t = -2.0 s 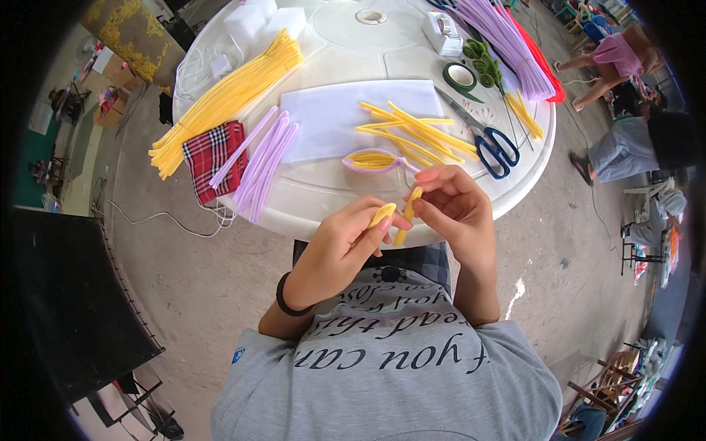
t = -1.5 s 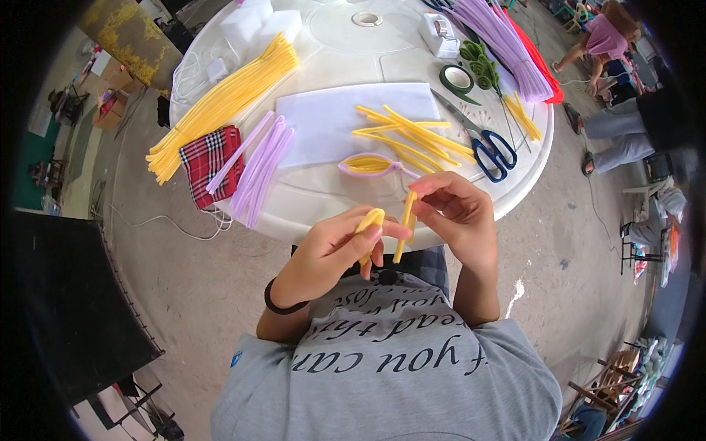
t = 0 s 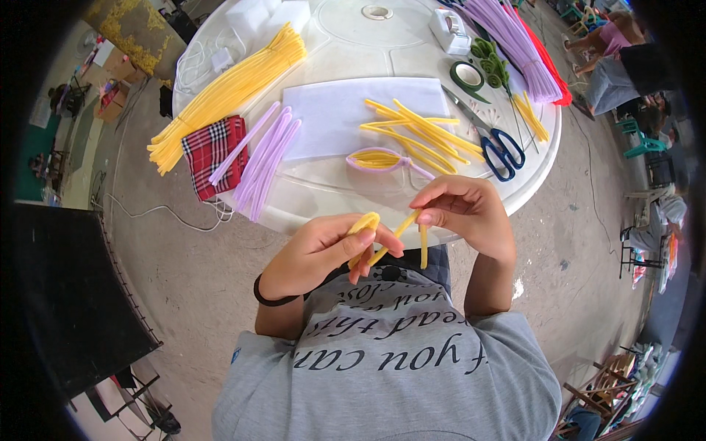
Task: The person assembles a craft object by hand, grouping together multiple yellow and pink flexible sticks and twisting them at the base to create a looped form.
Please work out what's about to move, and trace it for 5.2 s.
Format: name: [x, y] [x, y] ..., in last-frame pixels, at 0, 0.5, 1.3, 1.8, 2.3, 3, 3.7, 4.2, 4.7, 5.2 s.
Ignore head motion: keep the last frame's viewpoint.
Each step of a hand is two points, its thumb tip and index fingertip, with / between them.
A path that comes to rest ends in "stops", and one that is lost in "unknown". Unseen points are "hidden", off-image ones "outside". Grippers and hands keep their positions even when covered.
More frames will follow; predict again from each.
bunch of folded yellow pipe cleaners: [363, 228] [386, 235] [384, 243] [382, 246] [358, 252] [369, 255] [309, 259] [285, 262] [292, 252] [298, 268]
bent yellow pipe cleaner: [411, 224] [394, 231] [393, 237] [386, 237] hidden hidden hidden hidden hidden hidden
folded lilac pipe cleaner: hidden hidden hidden hidden hidden hidden hidden [289, 172] [288, 196] [332, 224]
left hand: [372, 230]/[396, 248] [398, 229]/[413, 247] [397, 239]/[412, 251] [399, 250]/[412, 245] [359, 240]/[350, 229] [365, 249]/[360, 237] [303, 251]/[296, 248] [274, 250]/[274, 245] [281, 238]/[281, 237] [284, 252]/[291, 249]
right hand: [420, 220]/[416, 208] [409, 219]/[410, 213] [404, 226]/[402, 220] [403, 228]/[404, 222] [375, 232]/[374, 225] [382, 234]/[379, 229] [318, 216]/[314, 209] [312, 206]/[299, 196] [306, 199]/[292, 188] [377, 218]/[371, 206]

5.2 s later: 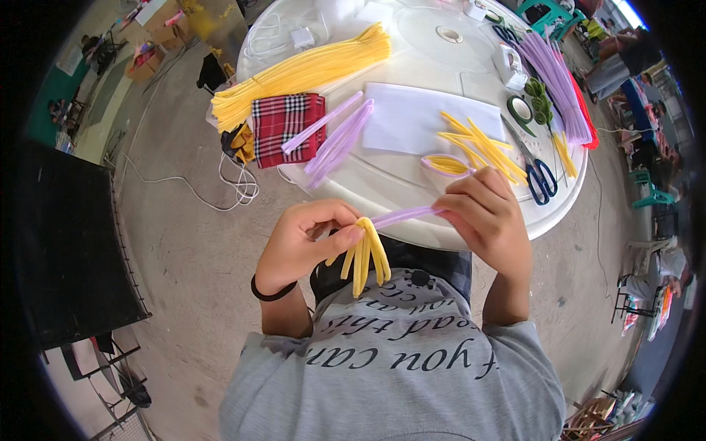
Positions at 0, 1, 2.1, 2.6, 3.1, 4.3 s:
bunch of folded yellow pipe cleaners: [365, 251] [415, 235] [436, 233] [443, 197] [442, 189] [439, 190]
folded lilac pipe cleaner: [406, 214] [478, 210] [501, 186] [517, 205] [508, 212] [474, 205]
left hand: [356, 232]/[360, 232] [413, 211]/[414, 217] [435, 211]/[433, 213] [435, 183]/[432, 182] [432, 175]/[425, 183] [433, 182]/[428, 176]
right hand: [447, 215]/[447, 203] [510, 212]/[515, 203] [534, 194]/[532, 198] [564, 234]/[569, 234] [542, 255]/[559, 256] [506, 251]/[527, 249]

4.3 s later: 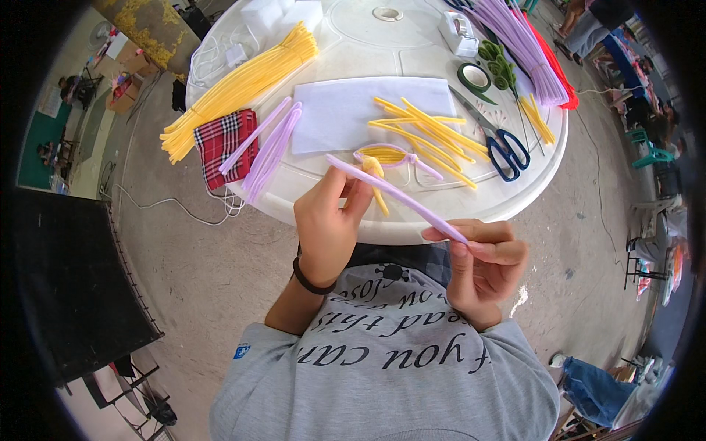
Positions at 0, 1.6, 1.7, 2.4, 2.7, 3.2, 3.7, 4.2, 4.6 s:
bunch of folded yellow pipe cleaners: [375, 183] [409, 280] [407, 279] [398, 263] [398, 263] [400, 250] [398, 243] [405, 251] [393, 253]
folded lilac pipe cleaner: [402, 197] [438, 185] [439, 183] [417, 160] [409, 154] [431, 162] [426, 147] [420, 147] [420, 150]
left hand: [368, 176]/[360, 170] [405, 259]/[402, 258] [404, 260]/[401, 259] [397, 244]/[390, 240] [398, 243]/[393, 238] [397, 232]/[390, 232] [406, 218]/[422, 234] [415, 227]/[426, 260] [406, 224]/[412, 263]
right hand: [451, 245]/[472, 242] [428, 204]/[417, 210] [430, 201]/[418, 209] [408, 226]/[411, 203] [403, 227]/[401, 218] [405, 217]/[408, 210] [404, 205]/[405, 202] [411, 199]/[407, 198] [412, 211]/[410, 205]

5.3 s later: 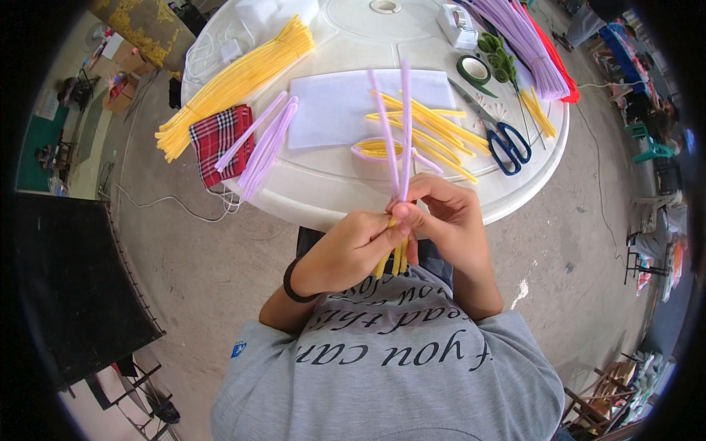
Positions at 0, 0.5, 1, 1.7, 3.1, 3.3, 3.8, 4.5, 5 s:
bunch of folded yellow pipe cleaners: [394, 249] [398, 244] [403, 239] [394, 252] [389, 264] [397, 250] [403, 246] [409, 256] [390, 246]
folded lilac pipe cleaner: [397, 141] [436, 137] [439, 136] [424, 138] [462, 182] [467, 178] [471, 169] [462, 182] [479, 185]
left hand: [407, 225]/[408, 250] [411, 224]/[412, 247] [407, 217]/[420, 224] [405, 223]/[410, 256] [410, 241]/[404, 272] [395, 227]/[409, 239] [410, 219]/[411, 227] [428, 237]/[430, 254] [413, 231]/[410, 235]
right hand: [399, 210]/[399, 208] [409, 204]/[408, 202] [408, 201]/[409, 204] [408, 205]/[410, 200] [431, 223]/[423, 227] [435, 218]/[426, 220] [433, 217]/[434, 214] [442, 217]/[433, 218] [440, 230]/[435, 221]

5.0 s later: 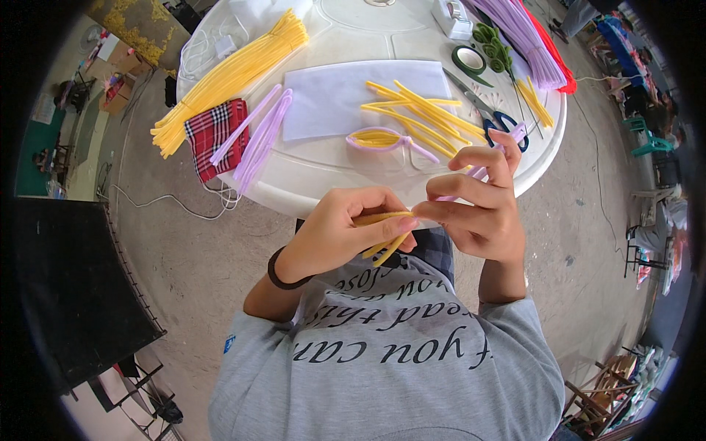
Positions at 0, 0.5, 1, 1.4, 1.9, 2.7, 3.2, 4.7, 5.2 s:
bunch of folded yellow pipe cleaners: [386, 236] [374, 224] [386, 240] [382, 227] [372, 222] [375, 234] [371, 237] [380, 194] [372, 229]
folded lilac pipe cleaner: [475, 173] [458, 159] [477, 171] [474, 173] [470, 182] [458, 175] [439, 213] [419, 128] [422, 200]
left hand: [409, 220]/[407, 225] [395, 213]/[397, 214] [404, 219]/[404, 225] [403, 215]/[400, 219] [392, 205]/[392, 210] [391, 210]/[392, 215] [395, 218]/[395, 222] [386, 191]/[381, 183] [390, 198]/[395, 212]
right hand: [436, 219]/[431, 210] [427, 223]/[454, 217] [418, 219]/[417, 208] [417, 208]/[421, 205] [500, 175]/[484, 173] [428, 212]/[434, 193] [415, 223]/[407, 211] [399, 185]/[403, 160] [417, 208]/[424, 191]

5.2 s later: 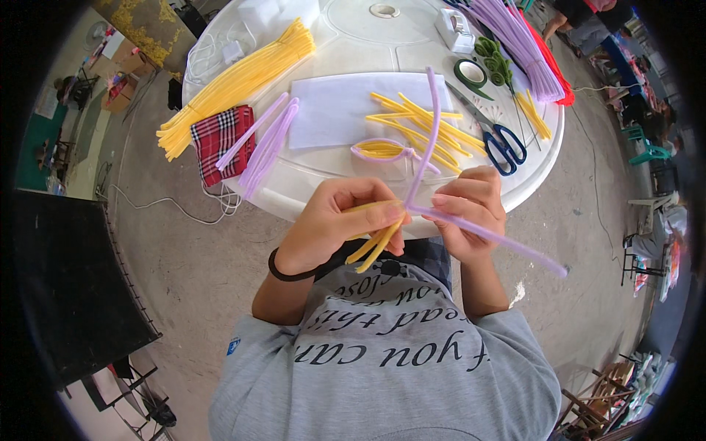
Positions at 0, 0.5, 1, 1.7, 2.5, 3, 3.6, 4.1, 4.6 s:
bunch of folded yellow pipe cleaners: [376, 237] [381, 235] [407, 203] [377, 202] [393, 190] [389, 201] [399, 209] stops
folded lilac pipe cleaner: [425, 209] [445, 215] [432, 145] [448, 155] [382, 147] [383, 150] [394, 158] [401, 160] [399, 165]
left hand: [395, 208]/[398, 221] [406, 213]/[403, 224] [390, 213]/[398, 201] [395, 197]/[392, 185] [388, 168]/[384, 160] [384, 164]/[382, 158] [392, 172]/[393, 167] [397, 180]/[394, 167] [380, 163]/[398, 149]
right hand: [419, 217]/[427, 201] [423, 212]/[419, 205] [415, 200]/[422, 189] [412, 195]/[420, 174] [416, 163]/[417, 147] [407, 186]/[401, 174] [414, 183]/[410, 171] [410, 187]/[408, 179] [407, 185]/[401, 174]

